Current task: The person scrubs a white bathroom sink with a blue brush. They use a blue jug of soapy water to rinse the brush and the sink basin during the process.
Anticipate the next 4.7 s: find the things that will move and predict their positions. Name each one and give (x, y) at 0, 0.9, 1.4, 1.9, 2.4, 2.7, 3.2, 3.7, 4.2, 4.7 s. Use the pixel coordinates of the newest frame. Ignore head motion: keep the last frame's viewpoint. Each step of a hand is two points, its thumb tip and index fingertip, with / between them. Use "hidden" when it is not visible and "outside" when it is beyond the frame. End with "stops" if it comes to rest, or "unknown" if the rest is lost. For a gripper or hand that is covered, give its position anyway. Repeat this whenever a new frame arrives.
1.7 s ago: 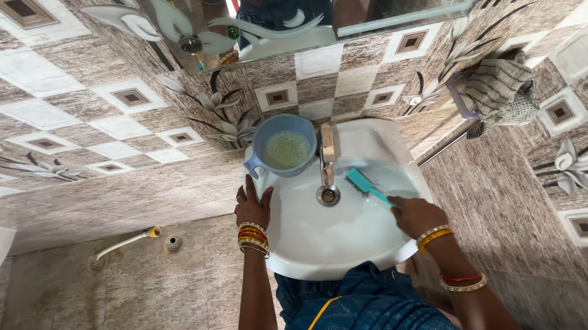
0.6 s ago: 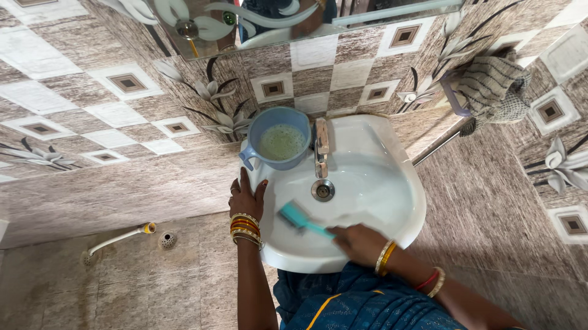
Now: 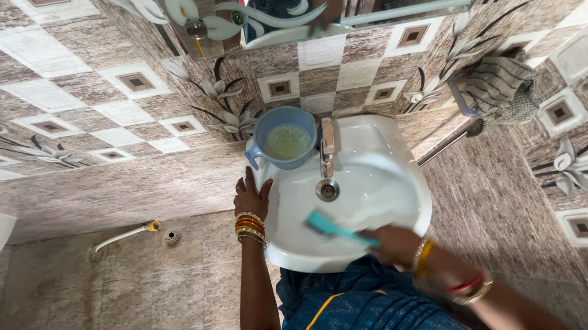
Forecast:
teal scrub brush: (338, 231) (317, 211) (341, 187) (342, 176) (316, 177) (376, 173) (381, 176) (365, 182) (369, 192) (379, 211)
right hand: (375, 244)/(361, 226) (344, 230)/(336, 216) (367, 203)/(356, 190) (371, 189)/(358, 179) (349, 182)/(343, 174) (398, 181)/(403, 178) (406, 182)/(410, 179) (382, 201)/(383, 194) (410, 207)/(399, 193) (407, 229)/(398, 216)

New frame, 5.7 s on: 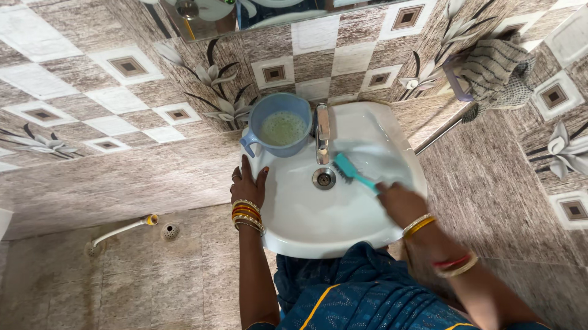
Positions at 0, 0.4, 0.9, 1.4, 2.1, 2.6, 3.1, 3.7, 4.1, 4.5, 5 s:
teal scrub brush: (357, 176) (358, 165) (356, 156) (358, 143) (338, 149) (346, 147) (357, 150) (340, 152) (372, 147) (345, 148) (324, 154)
right hand: (373, 202)/(373, 191) (383, 178)/(378, 169) (398, 160)/(383, 154) (397, 142)/(379, 138) (381, 147)/(362, 142) (391, 144)/(373, 140) (397, 147)/(381, 144) (379, 150)/(363, 148) (410, 149)/(403, 144) (386, 147)/(375, 145) (361, 148)/(350, 147)

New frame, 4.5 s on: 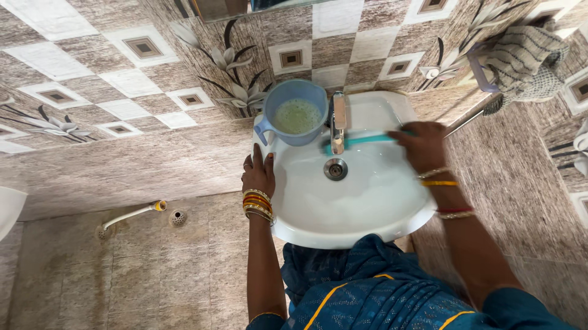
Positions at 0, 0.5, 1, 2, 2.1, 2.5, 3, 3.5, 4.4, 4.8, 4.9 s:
teal scrub brush: (358, 140) (336, 145) (320, 152) (316, 167) (317, 168) (339, 176) (331, 199) (330, 196) (356, 193) (368, 174) (335, 185)
right hand: (401, 140)/(390, 137) (375, 140)/(364, 139) (362, 146)/(353, 146) (354, 179)/(345, 167) (355, 173)/(342, 164) (360, 204)/(361, 192) (363, 222)/(359, 210) (367, 214)/(360, 202) (384, 217)/(370, 199) (381, 194)/(381, 185) (361, 207)/(354, 192)

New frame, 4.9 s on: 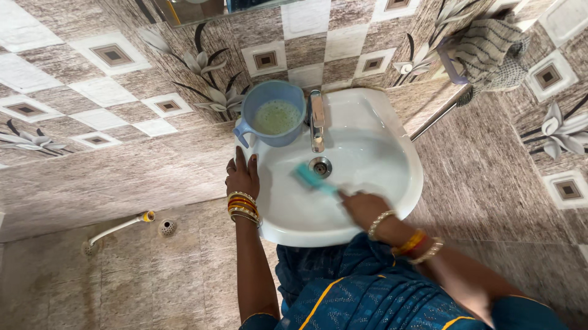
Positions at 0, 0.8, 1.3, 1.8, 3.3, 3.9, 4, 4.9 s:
teal scrub brush: (322, 184) (370, 175) (377, 185) (393, 168) (312, 164) (297, 175) (292, 180) (381, 172)
right hand: (347, 204)/(340, 190) (394, 187)/(388, 181) (401, 202)/(398, 196) (431, 200)/(409, 174) (319, 163)/(312, 164) (310, 169)/(308, 170) (305, 172)/(301, 174) (407, 198)/(393, 185)

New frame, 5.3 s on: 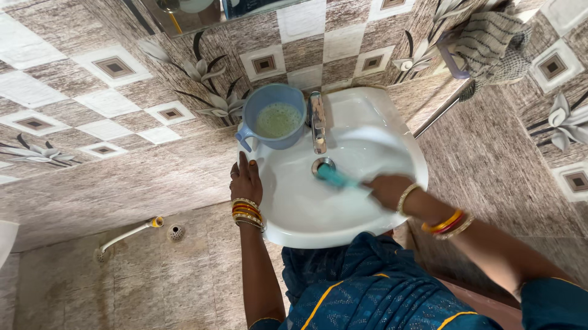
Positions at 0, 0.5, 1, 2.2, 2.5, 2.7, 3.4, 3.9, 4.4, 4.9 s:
teal scrub brush: (346, 182) (333, 157) (348, 145) (313, 200) (330, 179) (339, 173) (333, 174) (316, 176) (316, 177) (334, 169)
right hand: (370, 198)/(359, 185) (363, 169)/(346, 163) (380, 150)/(363, 144) (353, 217)/(340, 196) (358, 195)/(349, 183) (364, 182)/(354, 171) (360, 183)/(351, 171) (353, 189)/(342, 176) (350, 191)/(341, 177) (359, 184)/(348, 169)

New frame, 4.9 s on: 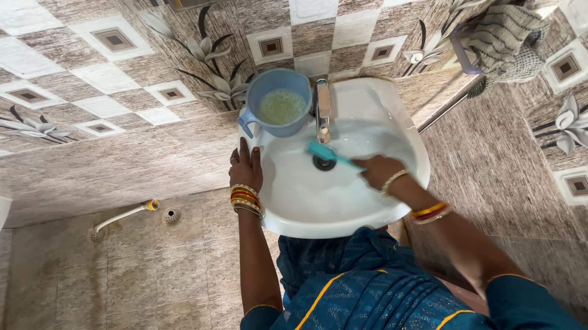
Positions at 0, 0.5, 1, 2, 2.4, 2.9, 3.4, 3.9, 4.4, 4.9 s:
teal scrub brush: (337, 158) (352, 157) (358, 159) (346, 162) (347, 160) (322, 164) (331, 171) (345, 172) (353, 165) (329, 164)
right hand: (362, 174)/(352, 159) (373, 174)/(364, 162) (373, 175)/(363, 163) (364, 183)/(357, 169) (361, 182)/(357, 170) (354, 184)/(349, 172) (357, 186)/(349, 175) (359, 185)/(350, 177) (362, 182)/(355, 171) (356, 181)/(346, 168)

